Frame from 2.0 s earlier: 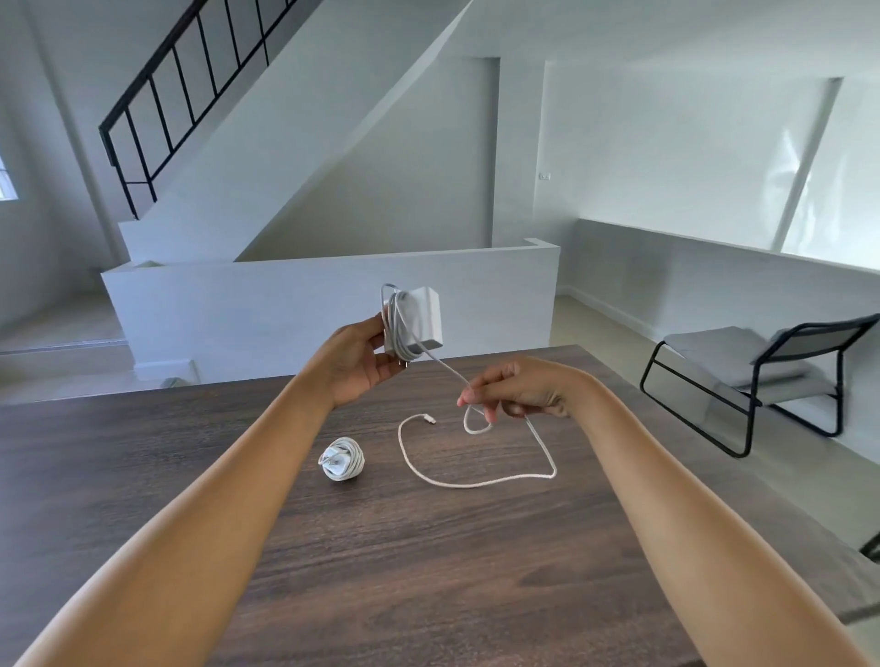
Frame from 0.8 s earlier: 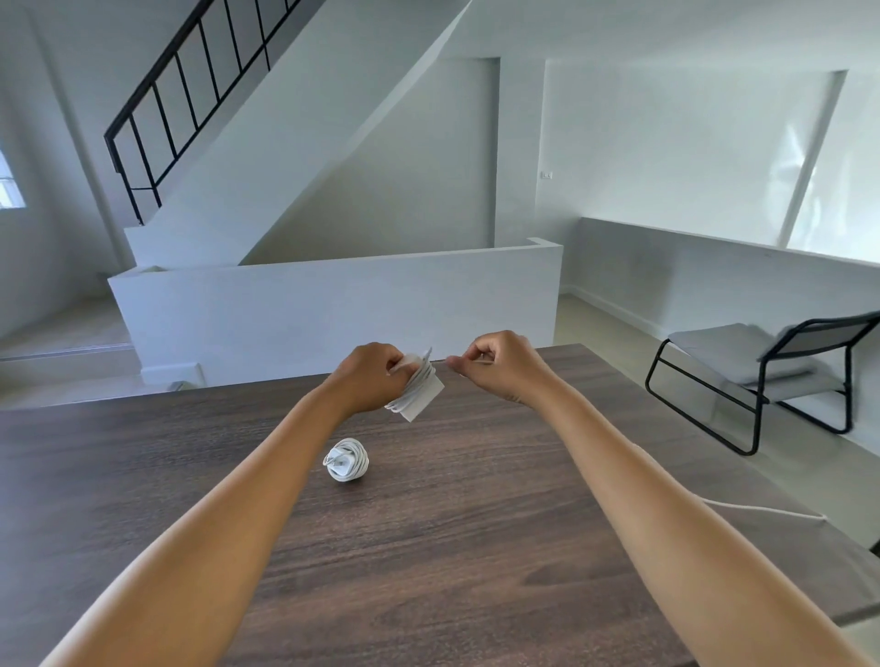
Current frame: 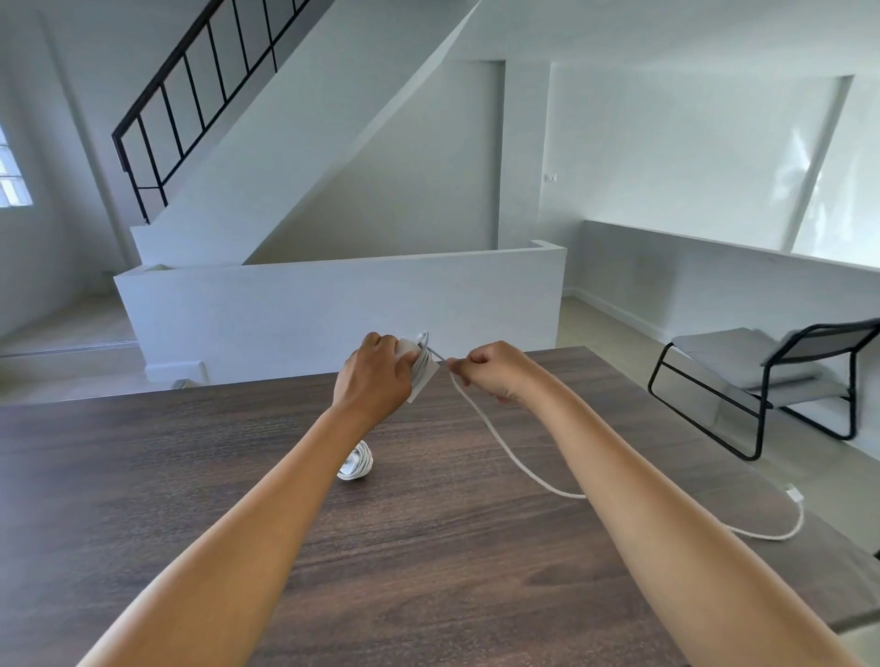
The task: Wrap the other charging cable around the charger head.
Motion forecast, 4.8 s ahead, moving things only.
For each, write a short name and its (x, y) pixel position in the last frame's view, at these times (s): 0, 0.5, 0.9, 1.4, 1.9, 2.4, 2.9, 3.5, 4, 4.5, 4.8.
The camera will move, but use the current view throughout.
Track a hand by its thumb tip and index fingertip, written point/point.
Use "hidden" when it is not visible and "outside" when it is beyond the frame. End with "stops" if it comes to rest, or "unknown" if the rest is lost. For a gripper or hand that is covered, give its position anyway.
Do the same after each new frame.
large white charger with cable: (419, 367) (397, 355) (403, 318) (414, 404) (392, 331) (418, 410) (392, 348) (383, 327) (421, 403) (444, 395) (443, 393)
left hand: (407, 344)/(394, 353) (384, 340)/(378, 362) (389, 319)/(404, 325) (411, 379)/(399, 394) (378, 337)/(385, 335) (414, 383)/(409, 406) (378, 337)/(374, 356) (369, 324)/(388, 329) (418, 374)/(398, 400) (437, 368)/(422, 395) (439, 364)/(421, 392)
right hand: (444, 357)/(464, 384) (438, 385)/(451, 416) (441, 399)/(449, 445) (454, 333)/(477, 365) (431, 406)/(425, 437) (459, 348)/(489, 373) (430, 370)/(431, 397) (443, 391)/(441, 412) (454, 361)/(459, 367) (460, 371)/(464, 375) (457, 377)/(457, 379)

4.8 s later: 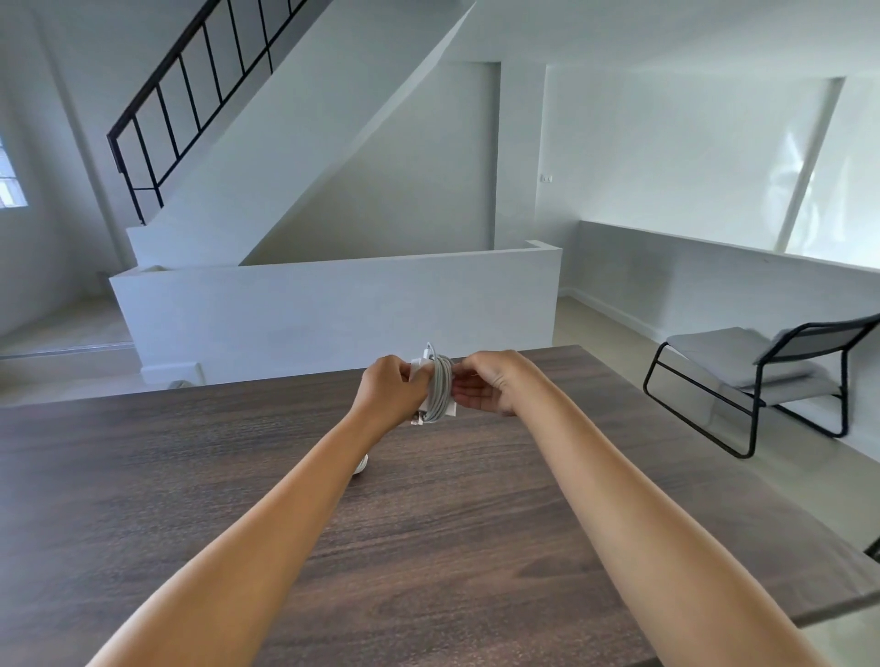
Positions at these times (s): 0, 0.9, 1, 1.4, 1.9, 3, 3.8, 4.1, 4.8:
large white charger with cable: (436, 389) (426, 393) (425, 396) (426, 409) (428, 413) (417, 405) (423, 404) (422, 411) (425, 424)
left hand: (432, 361)/(414, 388) (426, 373)/(405, 380) (425, 377)/(406, 383) (419, 392)/(414, 408) (418, 399)/(424, 411) (411, 388)/(413, 409) (422, 379)/(417, 405) (420, 390)/(424, 405) (417, 404)/(424, 422)
right hand: (449, 374)/(449, 376) (438, 378)/(441, 381) (436, 380)/(440, 384) (435, 380)/(440, 391) (437, 384)/(443, 388) (432, 372)/(434, 375) (423, 366)/(431, 368) (424, 374)/(431, 372) (474, 399)/(464, 396)

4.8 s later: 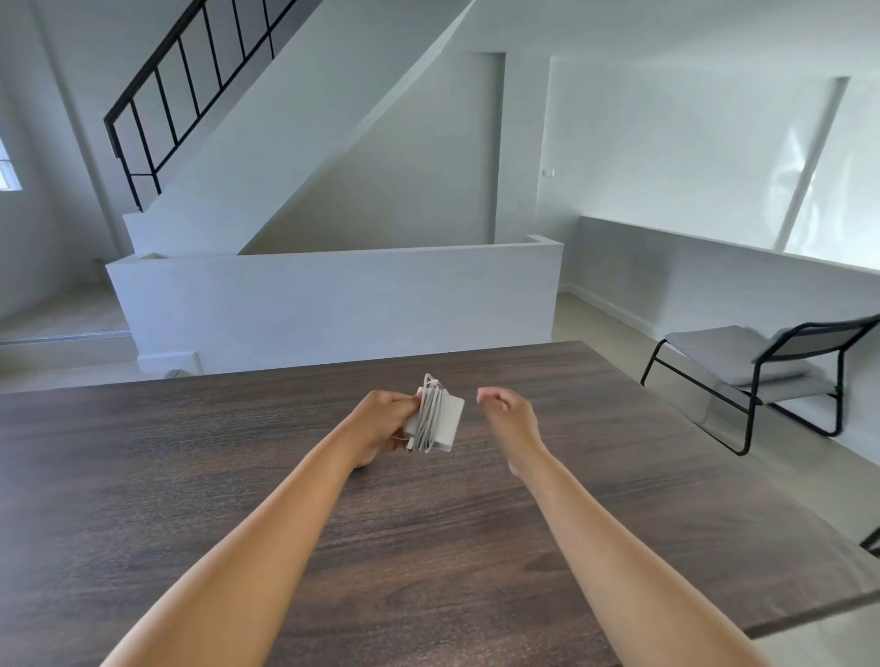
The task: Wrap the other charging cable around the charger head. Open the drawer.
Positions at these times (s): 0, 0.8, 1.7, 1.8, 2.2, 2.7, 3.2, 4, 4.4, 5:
large white charger with cable: (433, 418) (422, 468) stops
left hand: (425, 398)/(432, 416) (413, 444)/(411, 460) (409, 433)/(394, 465) (407, 432)/(393, 463) (359, 407)/(335, 413) (87, 546)/(33, 527) outside outside outside outside
right hand: (482, 393)/(471, 391) (489, 469)/(494, 449) (489, 470)/(495, 451) (489, 470)/(495, 450) (458, 414)/(460, 404) (227, 461)/(236, 439) outside outside outside outside

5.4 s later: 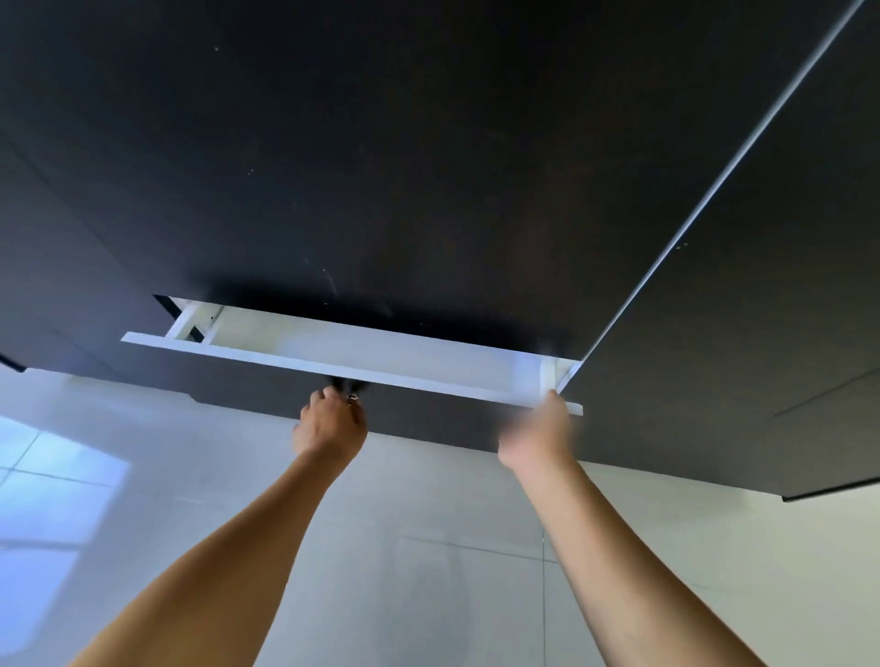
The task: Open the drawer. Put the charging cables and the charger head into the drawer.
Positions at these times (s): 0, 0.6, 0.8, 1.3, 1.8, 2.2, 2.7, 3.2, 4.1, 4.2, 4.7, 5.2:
black drawer with white interior: (357, 378) (347, 383) (343, 403) (419, 395) stops
left hand: (350, 397)/(333, 398) (397, 452)/(383, 395) (386, 494)/(375, 430) (372, 453)/(360, 389) outside unknown
right hand: (543, 389)/(533, 400) (485, 466)/(520, 420) (484, 509)/(516, 457) (556, 477)/(570, 425) outside unknown

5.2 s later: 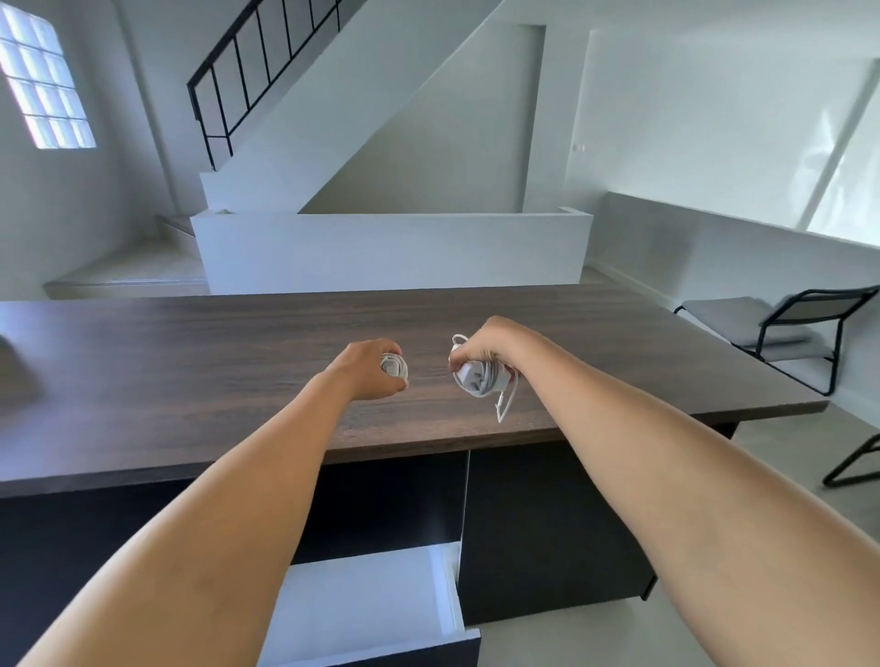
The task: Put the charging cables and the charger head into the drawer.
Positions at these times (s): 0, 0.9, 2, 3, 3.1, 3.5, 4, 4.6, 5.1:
large white charger with cable: (481, 371) (425, 555) (410, 599) (392, 567) (386, 561) (373, 501) (361, 450) (330, 384) (303, 405)
small coiled white charging cable with plug: (393, 367) (331, 567) (351, 629) (345, 635) stops
left hand: (405, 382)/(402, 356) (343, 587)/(343, 552) (356, 645)/(346, 620) (387, 555)/(387, 570) (386, 551)/(385, 563) (371, 491)/(365, 492) (361, 433)/(355, 434) (325, 363)/(313, 368) (292, 384)/(299, 379)
right hand: (450, 366)/(477, 359) (393, 551)/(422, 538) (397, 596)/(412, 580) (375, 572)/(401, 549) (368, 566)/(396, 544) (347, 515)/(381, 482) (395, 422)/(390, 425) (347, 425)/(340, 429) (338, 434)/(339, 440)

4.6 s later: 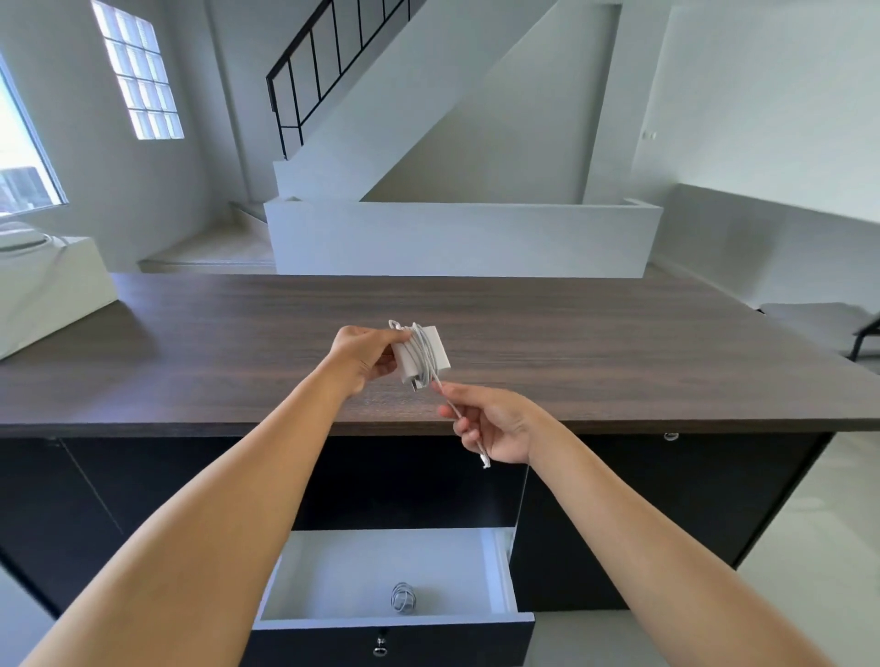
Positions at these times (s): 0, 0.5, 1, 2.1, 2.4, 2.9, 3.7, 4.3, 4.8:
large white charger with cable: (419, 355) (396, 372) (410, 386) (417, 394) (415, 390) (403, 370) (379, 340) (350, 312) (384, 302)
left hand: (414, 335)/(402, 339) (390, 351)/(394, 347) (406, 360)/(407, 360) (420, 368)/(417, 371) (411, 367)/(406, 377) (393, 347)/(397, 351) (360, 315)/(360, 337) (336, 298)/(337, 318) (371, 285)/(373, 293)
right hand: (437, 393)/(429, 397) (426, 402)/(424, 408) (424, 336)/(432, 345) (447, 359)/(456, 365) (451, 372)/(450, 373) (466, 400)/(459, 403) (452, 446)/(435, 447) (431, 410)/(424, 416) (450, 428)/(446, 443)

